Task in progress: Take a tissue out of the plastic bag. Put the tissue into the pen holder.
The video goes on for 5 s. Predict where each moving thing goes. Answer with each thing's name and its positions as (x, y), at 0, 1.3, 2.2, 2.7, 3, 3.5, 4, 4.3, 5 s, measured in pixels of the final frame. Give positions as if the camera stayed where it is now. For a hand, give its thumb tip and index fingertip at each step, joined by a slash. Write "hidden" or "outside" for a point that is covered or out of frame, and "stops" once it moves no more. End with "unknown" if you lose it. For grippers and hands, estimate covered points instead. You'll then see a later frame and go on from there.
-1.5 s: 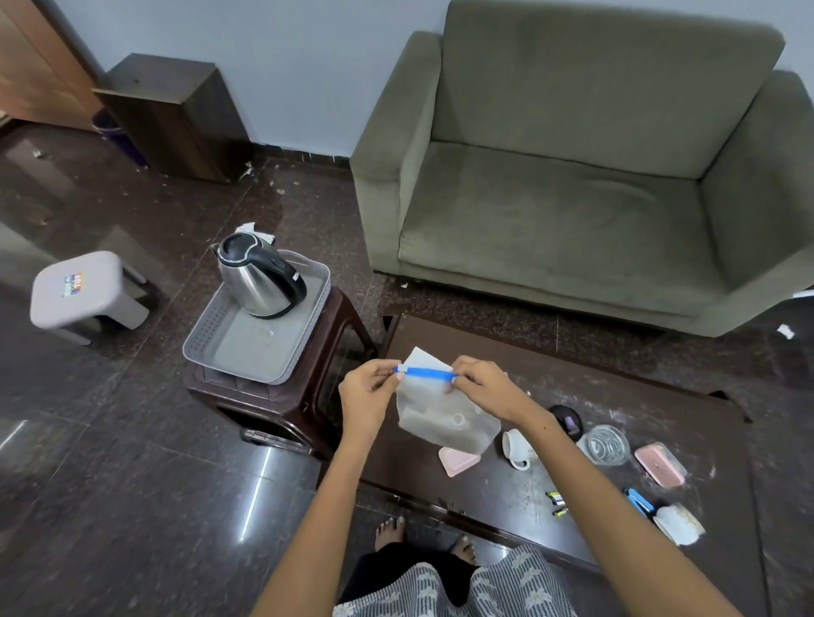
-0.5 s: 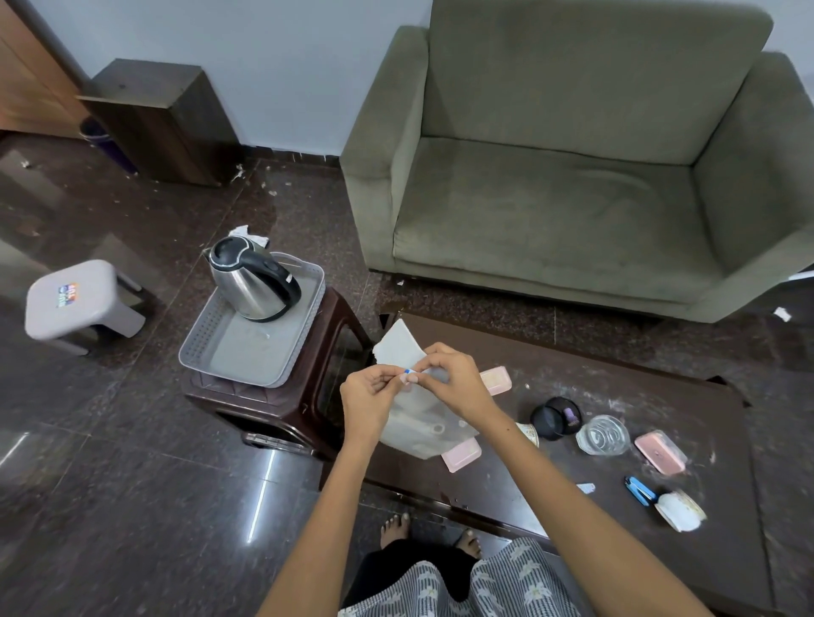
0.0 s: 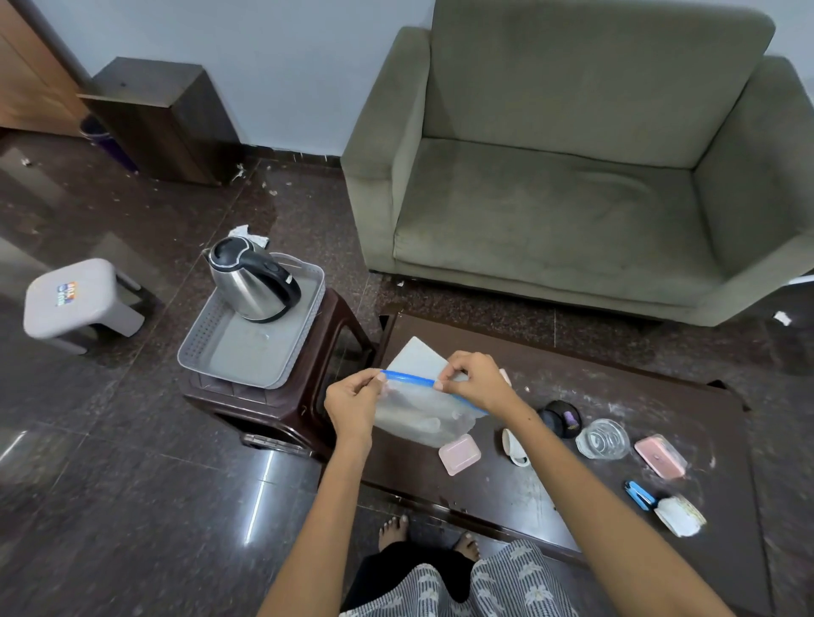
clear zip bag with blue seal: (422, 408) (412, 401) (404, 388) stops
white tissue: (416, 356) (469, 380) (472, 374) (452, 373) (449, 395) (447, 407) (447, 410) (442, 404) (438, 415)
left hand: (380, 378)/(380, 373) (405, 386)/(400, 374) (462, 409)/(469, 393) (460, 391)/(459, 386) (424, 383)/(426, 395) (417, 398)/(419, 383) (412, 407)/(421, 398) (398, 393)/(408, 396) (410, 401)/(399, 385)
right hand: (438, 390)/(445, 389) (478, 391)/(474, 384) (463, 383)/(454, 398) (463, 381)/(447, 399) (484, 382)/(475, 397) (464, 410)/(465, 395) (474, 422)/(467, 415) (479, 418)/(466, 418) (457, 415)/(463, 407)

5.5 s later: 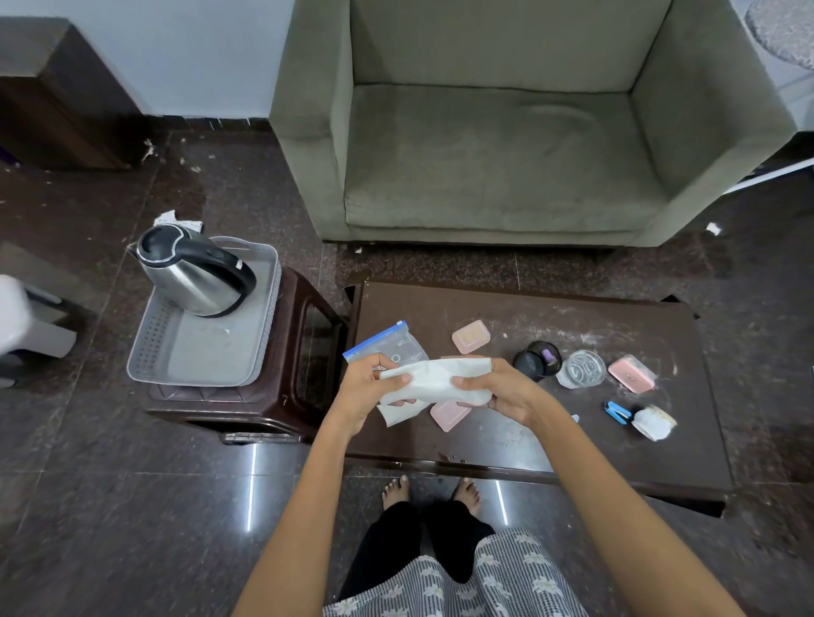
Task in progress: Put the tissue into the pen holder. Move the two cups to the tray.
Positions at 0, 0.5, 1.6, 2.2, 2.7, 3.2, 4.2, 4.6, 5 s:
clear zip bag with blue seal: (388, 351) (388, 351) (388, 351) (388, 351) (388, 351) (388, 351) (388, 351) (389, 369) (391, 370)
white tissue: (435, 380) (438, 381) (496, 377) (586, 356) (555, 360) (552, 356) stops
left hand: (410, 379)/(400, 374) (402, 366)/(407, 363) (461, 374)/(460, 361) (536, 345)/(543, 342) (534, 361)/(541, 358) (525, 372)/(530, 370) (403, 379)/(409, 377) (370, 397)/(375, 392) (370, 388)/(369, 383)
right hand: (453, 386)/(444, 364) (459, 363)/(448, 359) (513, 386)/(505, 363) (607, 374)/(600, 358) (572, 358)/(567, 356) (565, 356)/(567, 351) (447, 371)/(439, 367) (430, 368)/(427, 362) (423, 362)/(415, 357)

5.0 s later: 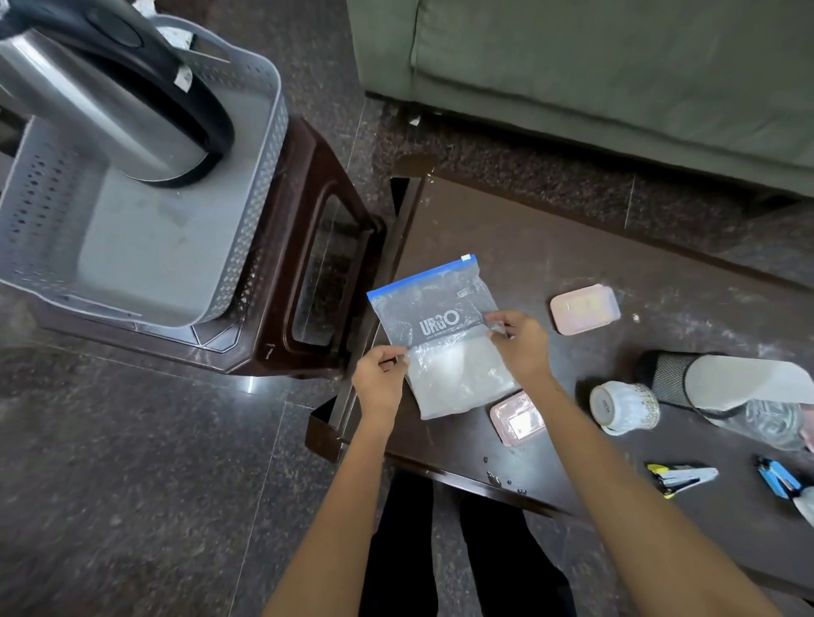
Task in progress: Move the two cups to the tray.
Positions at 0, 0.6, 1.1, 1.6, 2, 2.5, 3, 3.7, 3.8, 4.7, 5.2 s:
clear zip bag with blue seal: (444, 338) (465, 312) stops
white patterned cup: (625, 407) (625, 407) (625, 407) (614, 398) (684, 464) (763, 507) (777, 518) (475, 391) (343, 344) (51, 223) (105, 239)
white patterned cup: (806, 505) (806, 505) (806, 505) (806, 505) (806, 505) outside (771, 509) (567, 399) (461, 348) (195, 227) (187, 226)
left hand: (406, 361)/(406, 353) (412, 331)/(416, 323) (499, 422)/(511, 411) (585, 406)/(585, 414) (693, 460)/(684, 456) (773, 506)/(776, 491) (796, 518)/(787, 500) (445, 400)/(454, 380) (314, 354)/(330, 338) outside/(18, 209) (57, 238)/(72, 219)
right hand: (496, 334)/(485, 322) (518, 326)/(514, 308) (592, 435)/(593, 413) (614, 423)/(641, 381) (733, 521)/(730, 476) outside (812, 561)/outside (555, 458)/(562, 441) (456, 409)/(449, 392) (183, 261)/(155, 236) (169, 254)/(154, 245)

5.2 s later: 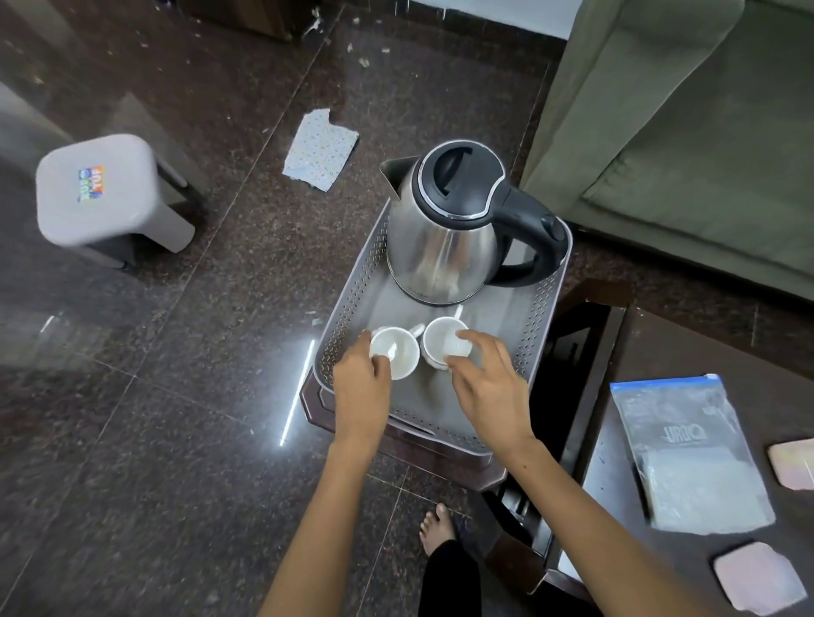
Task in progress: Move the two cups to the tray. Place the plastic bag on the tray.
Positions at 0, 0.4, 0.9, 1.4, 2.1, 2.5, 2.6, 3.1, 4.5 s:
clear zip bag with blue seal: (691, 452) (691, 452) (691, 452) (691, 452) (691, 452) (691, 452) (691, 452) (691, 452) (714, 494)
white patterned cup: (393, 352) (389, 338) (388, 326) stops
left hand: (376, 355)/(375, 334) (419, 355)/(379, 315) (406, 341)/(367, 301) (399, 340)/(366, 301) (397, 343)/(366, 296) (404, 346)/(374, 306) (415, 350)/(393, 313) (655, 479)/(656, 450) (691, 477)/(702, 466)
right hand: (457, 376)/(451, 368) (451, 375)/(455, 368) (453, 368)/(457, 356) (458, 367)/(449, 345) (453, 366)/(444, 344) (473, 366)/(456, 336) (478, 365)/(461, 336) (707, 491)/(692, 467) (772, 512)/(778, 498)

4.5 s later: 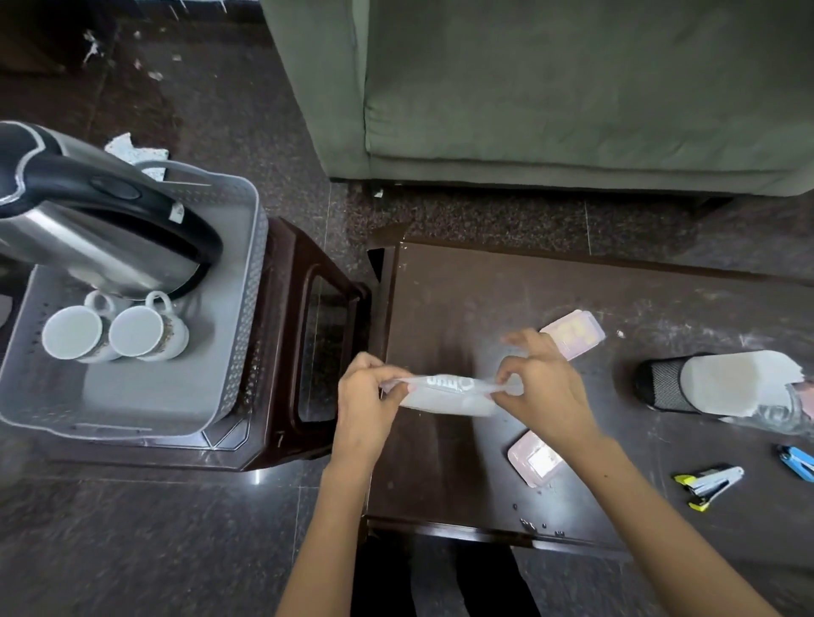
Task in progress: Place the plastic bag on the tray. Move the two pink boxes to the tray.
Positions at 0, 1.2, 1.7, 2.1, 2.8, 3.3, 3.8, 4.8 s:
clear zip bag with blue seal: (448, 393) (224, 258) (225, 241) (228, 245) stops
small pink box: (534, 458) (534, 458) (534, 458) (534, 458) (534, 458) (538, 454) (559, 442) (528, 403)
left hand: (409, 385)/(415, 371) (219, 317)/(202, 277) (224, 291)/(219, 260) (219, 295)/(214, 271) (371, 369)/(378, 347) (520, 473)/(527, 461) (513, 478)/(526, 441) (532, 425)/(521, 368)
right hand: (488, 392)/(491, 377) (213, 251)/(222, 257) (232, 223)/(235, 179) (233, 219)/(250, 219) (439, 340)/(433, 340) (519, 488)/(559, 430) (548, 453)/(574, 417) (578, 371)/(561, 321)

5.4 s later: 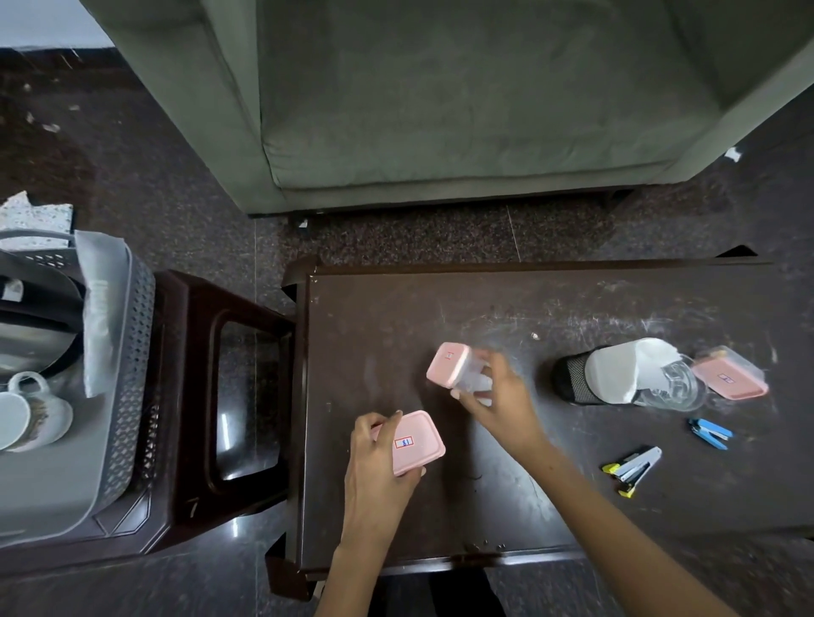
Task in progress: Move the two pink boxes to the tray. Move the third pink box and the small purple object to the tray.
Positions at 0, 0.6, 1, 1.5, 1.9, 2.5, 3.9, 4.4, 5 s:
small pink box: (412, 441) (406, 448) (338, 442) outside outside outside outside outside outside
small pink box with yellowish contents: (460, 368) (475, 402) (424, 403) (70, 424) (4, 486) (15, 485) outside outside outside
left hand: (423, 469)/(400, 412) (416, 474)/(395, 417) (347, 472)/(321, 406) outside outside outside outside outside outside/(13, 473)
right hand: (462, 395)/(473, 360) (477, 430)/(487, 388) (429, 428)/(426, 376) (84, 460)/(67, 386) (24, 505)/(9, 447) (39, 489)/(47, 455) (34, 509)/(24, 488) (35, 510)/(25, 487) (78, 472)/(56, 454)

